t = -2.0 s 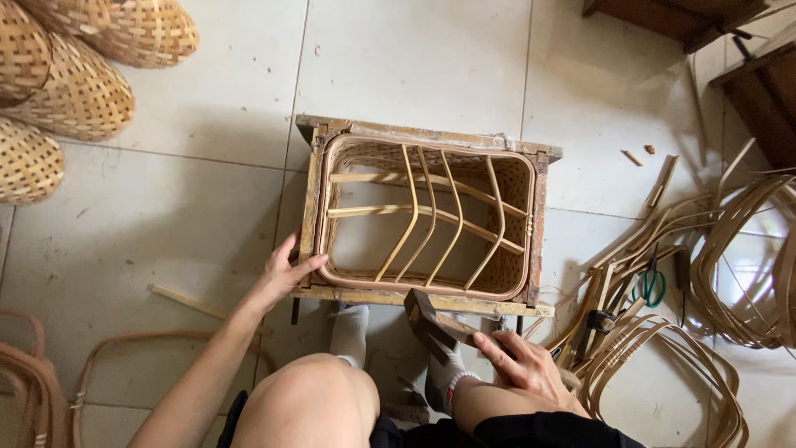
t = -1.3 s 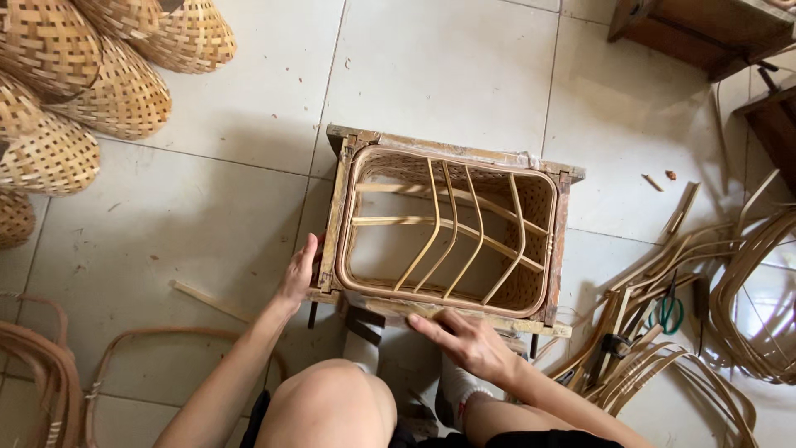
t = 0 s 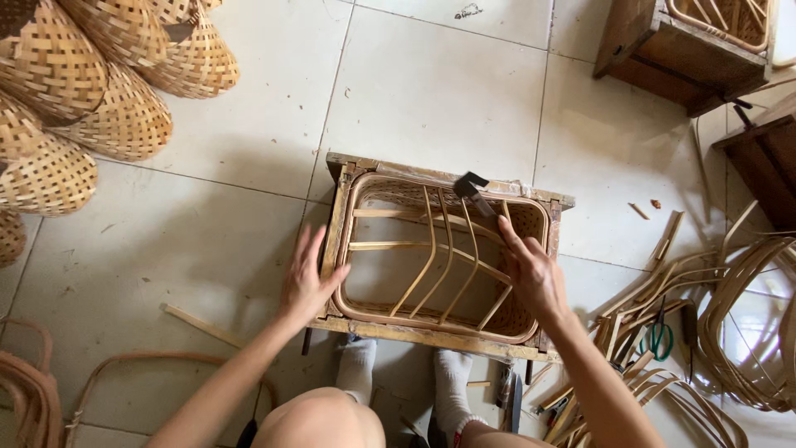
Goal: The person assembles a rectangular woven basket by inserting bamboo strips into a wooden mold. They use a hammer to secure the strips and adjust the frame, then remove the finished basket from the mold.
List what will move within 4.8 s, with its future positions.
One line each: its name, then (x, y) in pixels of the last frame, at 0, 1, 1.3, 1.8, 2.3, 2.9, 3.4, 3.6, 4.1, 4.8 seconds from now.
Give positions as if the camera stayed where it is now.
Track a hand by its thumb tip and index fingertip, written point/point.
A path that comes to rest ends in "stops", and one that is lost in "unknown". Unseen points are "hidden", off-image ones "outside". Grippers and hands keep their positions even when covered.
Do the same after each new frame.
wooden mold holding a ribbed basket: (443, 259) (443, 259) (441, 265) (439, 288) (437, 274) (441, 261) stops
hammer with wooden handle: (485, 212) (584, 268) stops
left hand: (352, 263)/(323, 224) (411, 184)/(418, 167) (410, 191)/(418, 169) (407, 227)/(415, 197) (413, 200)/(420, 174) (415, 186)/(412, 183) (413, 187)/(412, 183) (412, 186)/(411, 183) (411, 187)/(410, 185) (428, 198)/(428, 194)
right hand: (513, 245)/(506, 216) (575, 278)/(588, 269) (547, 251)/(541, 247) (577, 285)/(567, 281) (566, 259)/(556, 258) (473, 227)/(463, 215) (422, 205)/(427, 209) (422, 207)/(427, 208) (417, 209)/(423, 203) (434, 226)/(441, 199)

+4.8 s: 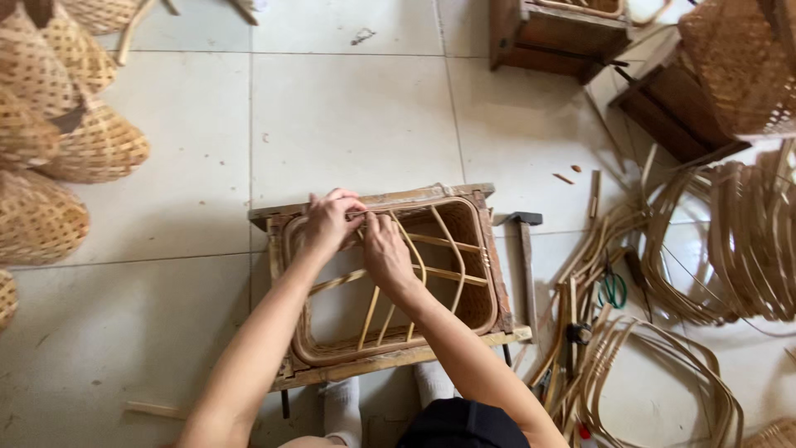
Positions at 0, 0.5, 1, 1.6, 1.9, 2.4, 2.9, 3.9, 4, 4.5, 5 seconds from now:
wooden mold holding a ribbed basket: (388, 281) (388, 281) (388, 281) (388, 281) (388, 281) (388, 281) (388, 281) (388, 281) (388, 280) (389, 270) (413, 212)
left hand: (361, 218)/(360, 214) (360, 210)/(357, 212) (370, 213)/(369, 213) (377, 202)/(374, 203) (376, 201)/(374, 203) (375, 206)/(374, 206) (376, 207)/(373, 208) (336, 383)/(339, 353) (338, 382)/(340, 354) (271, 295)/(274, 273) (268, 263)/(265, 244)
right hand: (373, 243)/(372, 215) (371, 224)/(376, 229) (386, 236)/(391, 215) (390, 215)/(397, 222) (390, 218)/(394, 222) (384, 218)/(389, 228) (384, 217)/(387, 220) (524, 328)/(513, 328) (523, 317)/(513, 317) (481, 255)/(477, 248) (532, 244)/(532, 237)

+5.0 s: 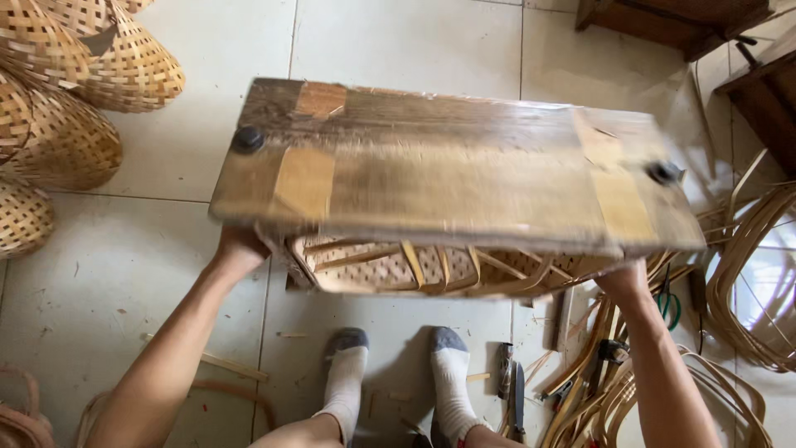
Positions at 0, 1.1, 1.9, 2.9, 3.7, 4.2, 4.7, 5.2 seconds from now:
wooden mold holding a ribbed basket: (450, 193) (400, 252) stops
hammer with wooden handle: (566, 314) (566, 314) (552, 319) (332, 271) (309, 276) (336, 317) (311, 330) (344, 348)
flat bamboo stick: (211, 360) hidden (104, 297) (362, 192) (358, 190) (377, 197) (389, 189) (375, 172)
left hand: (286, 225)/(285, 203) (196, 320)/(177, 318) (146, 280)/(134, 280) (354, 181)/(373, 192) (364, 181)/(365, 182) (378, 192)/(383, 191) (386, 188)/(388, 191) (379, 175)/(379, 182)
right hand: (587, 246)/(588, 238) (549, 273)/(582, 258) (563, 304)/(562, 305) (417, 253)/(424, 248) (415, 253)/(421, 236) (446, 263)/(453, 249) (440, 264)/(446, 245) (452, 273)/(457, 259)

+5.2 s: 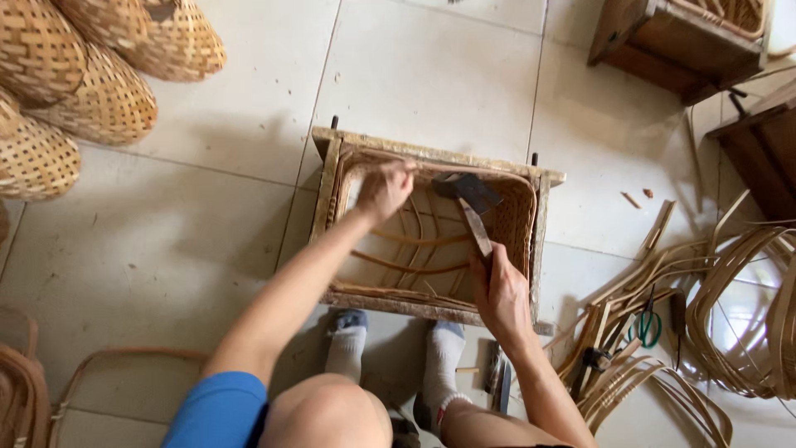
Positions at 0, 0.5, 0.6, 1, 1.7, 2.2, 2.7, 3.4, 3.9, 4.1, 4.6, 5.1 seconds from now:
wooden mold holding a ribbed basket: (430, 230) (430, 230) (430, 230) (430, 230) (430, 230) (430, 230) (430, 230) (461, 184) (432, 226) (430, 231) (436, 221) (423, 141)
hammer with wooden handle: (473, 220) (434, 209) (430, 205) (425, 204) (411, 236) (619, 254) (572, 299) stops
flat bamboo stick: (409, 168) (391, 168) (384, 171) (378, 182) (367, 221) (200, 172) (256, 341) stops
left hand: (409, 174)/(408, 180) (372, 166)/(372, 170) (371, 166)/(372, 165) (373, 183)/(365, 186) (363, 229)/(360, 220) (221, 182)/(223, 195) (282, 250)/(278, 244) (306, 173)/(311, 160) (306, 212)/(308, 196) (301, 209)/(306, 188) (374, 305)/(396, 285) (349, 197)/(376, 185)
right hand: (477, 260)/(483, 249) (449, 246)/(455, 232) (445, 240)/(450, 225) (437, 241)/(443, 228) (429, 269)/(434, 254) (591, 287)/(601, 284) (557, 305)/(573, 296) (560, 254)/(562, 249) (540, 257)/(548, 237) (540, 272)/(540, 250) (511, 353)/(525, 332) (474, 290)/(496, 261)

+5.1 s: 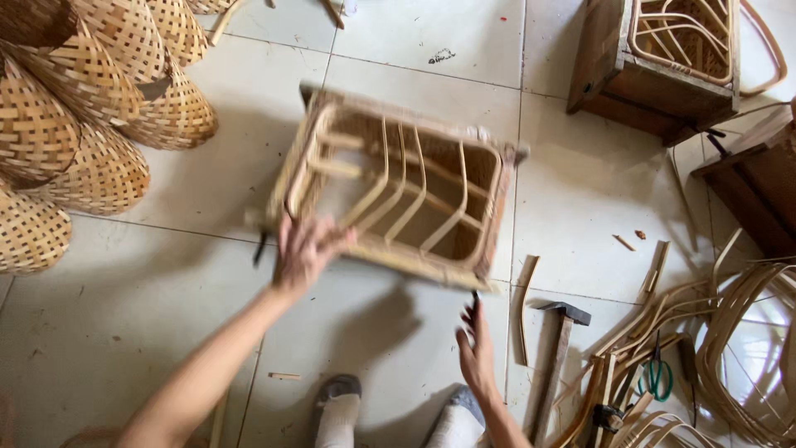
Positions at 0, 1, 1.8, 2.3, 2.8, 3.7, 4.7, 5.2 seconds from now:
wooden mold holding a ribbed basket: (396, 187) (364, 70) (344, 48) stops
rectangular woven basket with rim: hidden hidden outside outside (545, 202) (405, 307) stops
metal spring clamp with red grips: hidden hidden hidden hidden (448, 124) (489, 240) (492, 240) (497, 253)
left hand: (325, 244)/(351, 232) (390, 178)/(410, 156) (379, 224)/(389, 207) (411, 231)/(425, 210) (481, 231)/(460, 191) (449, 247)/(453, 235) (446, 247)/(453, 239) (456, 248)/(457, 242)
right hand: (459, 330)/(479, 299) (517, 405)/(517, 392) outside outside (497, 329)/(498, 321) (504, 254)/(513, 231) (481, 249)/(491, 228) (487, 258)/(498, 242)

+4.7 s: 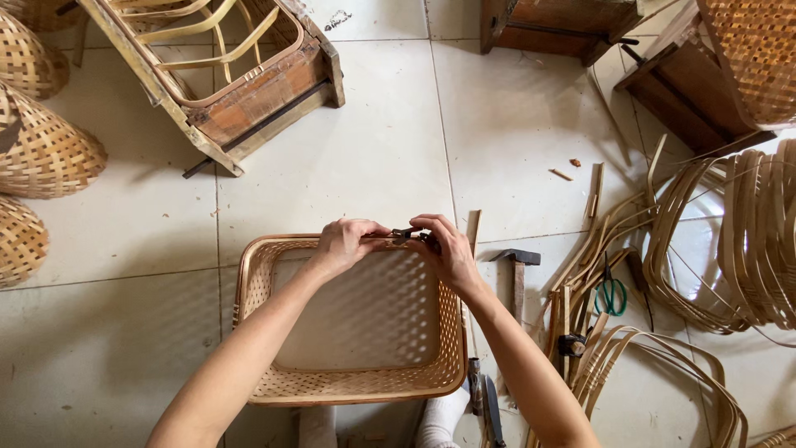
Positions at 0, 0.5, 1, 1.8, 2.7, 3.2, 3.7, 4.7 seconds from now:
rectangular woven basket with rim: (352, 319) (356, 318) (348, 313) (350, 311) (371, 357) (368, 353) (373, 358) (370, 350)
metal spring clamp with red grips: (414, 236) (421, 249) (517, 260) (491, 286) (491, 286) (491, 286) (491, 286) hidden
dark metal spring clamp: hidden hidden hidden (527, 283) (527, 287) (546, 289) (509, 285) (443, 262)
left hand: (381, 245)/(386, 234) (390, 245)/(390, 237) (226, 277)/(215, 268) (246, 273)/(234, 262) (403, 257)/(398, 244) (404, 252)/(403, 239) (413, 260)/(411, 245) (416, 261)/(413, 247)
right hand: (409, 244)/(415, 221) (416, 252)/(423, 234) (507, 267)/(529, 253) (470, 297)/(470, 288) (523, 301)/(531, 283) (535, 285)/(544, 290) (507, 295)/(519, 247) (450, 279)/(456, 253)

